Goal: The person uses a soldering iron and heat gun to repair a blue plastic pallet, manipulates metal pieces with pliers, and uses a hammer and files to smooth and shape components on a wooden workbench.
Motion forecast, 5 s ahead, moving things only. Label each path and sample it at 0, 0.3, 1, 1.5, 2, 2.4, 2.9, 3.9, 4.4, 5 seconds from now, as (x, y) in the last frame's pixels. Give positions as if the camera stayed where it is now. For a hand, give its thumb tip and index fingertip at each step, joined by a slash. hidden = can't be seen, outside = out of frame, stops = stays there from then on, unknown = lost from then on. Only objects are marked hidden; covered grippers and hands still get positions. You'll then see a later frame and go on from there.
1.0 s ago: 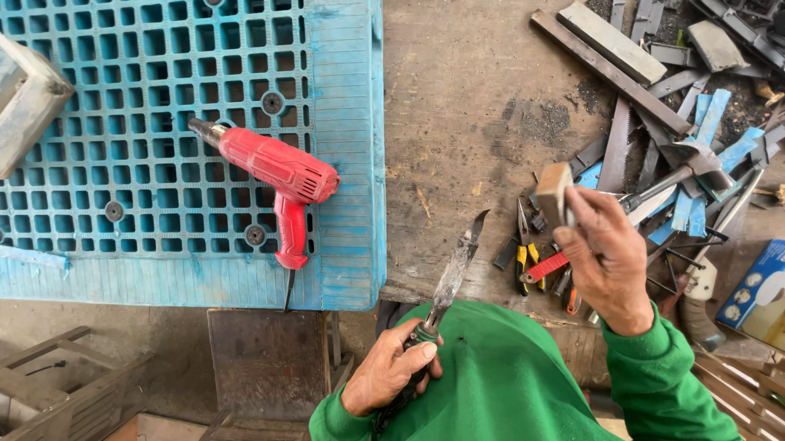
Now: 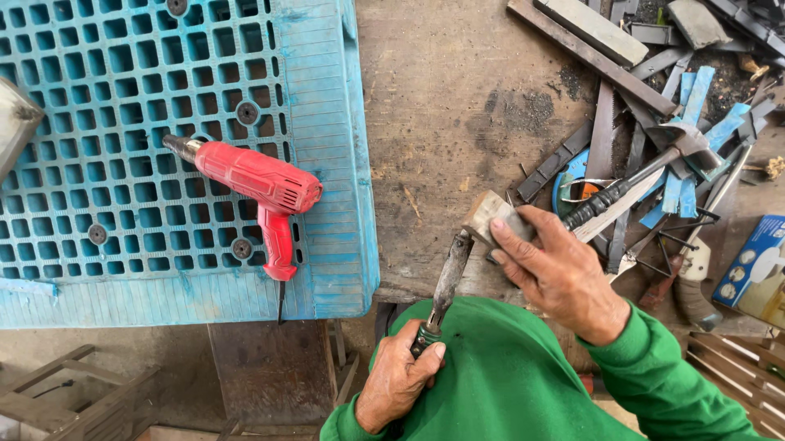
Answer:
blade-tipped soldering iron with green handle: (437, 314) (424, 296) (419, 294) (419, 295) (421, 299) (420, 295) (422, 297) (421, 293) (422, 288) (417, 286)
tan and grey sharpening stone: (503, 225) (587, 173) (494, 258) (488, 251) (486, 261) (504, 227) (514, 205) (487, 222) (483, 215) (479, 200)
left hand: (443, 344)/(437, 341) (426, 330)/(413, 308) (424, 319)/(402, 306) stops
right hand: (506, 243)/(507, 209) (593, 207)/(592, 171) (502, 289)/(497, 255) (497, 289)/(493, 255) (495, 294)/(489, 261) (511, 259)/(510, 226) (521, 237)/(518, 206) (495, 249)/(481, 215) (491, 247)/(474, 214) (484, 239)/(471, 208)

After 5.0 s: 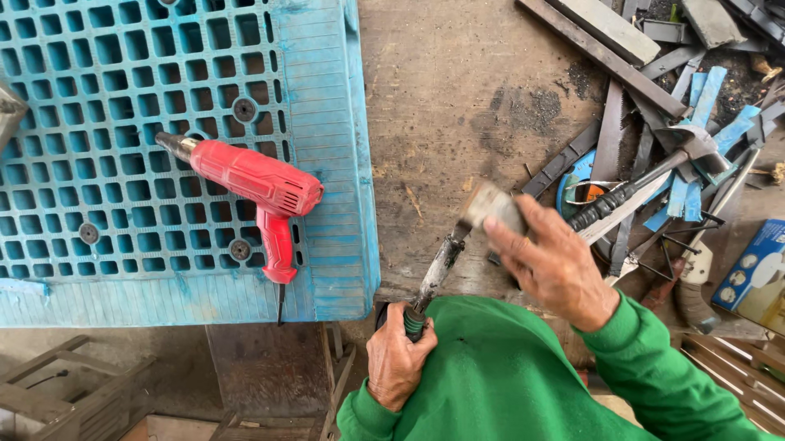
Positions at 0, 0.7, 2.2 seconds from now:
blade-tipped soldering iron with green handle: (426, 294) (427, 297) (413, 325)
tan and grey sharpening stone: (495, 212) (486, 231) (505, 238)
left hand: (432, 323)/(414, 311) (433, 325)/(414, 312) (413, 368)/(407, 354)
right hand: (499, 250)/(487, 221) (501, 248)/(488, 219) (533, 254)/(513, 229)

